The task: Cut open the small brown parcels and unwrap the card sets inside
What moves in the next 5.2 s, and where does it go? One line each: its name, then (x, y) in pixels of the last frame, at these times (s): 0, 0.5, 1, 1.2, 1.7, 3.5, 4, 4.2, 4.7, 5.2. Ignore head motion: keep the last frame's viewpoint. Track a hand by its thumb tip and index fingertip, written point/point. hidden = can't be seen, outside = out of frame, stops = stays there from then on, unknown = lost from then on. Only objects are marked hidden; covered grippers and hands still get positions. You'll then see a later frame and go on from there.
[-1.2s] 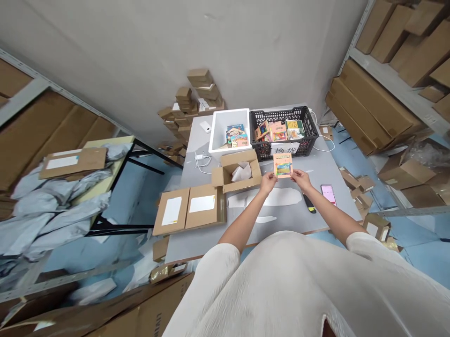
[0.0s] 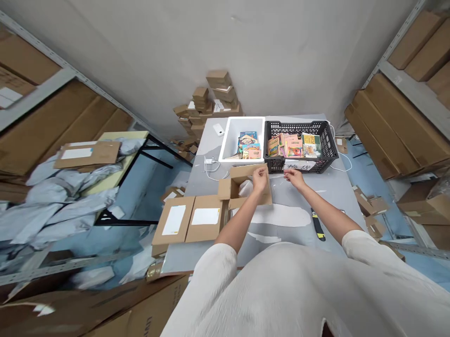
opened small brown box with wrapping: (245, 186) (251, 185) (253, 186) (252, 187) (256, 191) (97, 297) hidden hidden hidden hidden
sealed brown parcel with white label: (205, 218) (205, 218) (205, 218) (205, 218) (205, 218) (205, 218) (205, 218) (205, 218) (210, 219) (217, 221)
left hand: (264, 174)/(265, 169) (234, 195)/(224, 187) unknown
right hand: (283, 174)/(283, 172) (276, 198)/(274, 190) (273, 203)/(273, 189) (273, 201)/(274, 189) (273, 202)/(276, 201) (124, 290)/(127, 273) (161, 259)/(162, 249) (203, 233)/(201, 226) (225, 207)/(225, 195) (234, 203)/(235, 195)

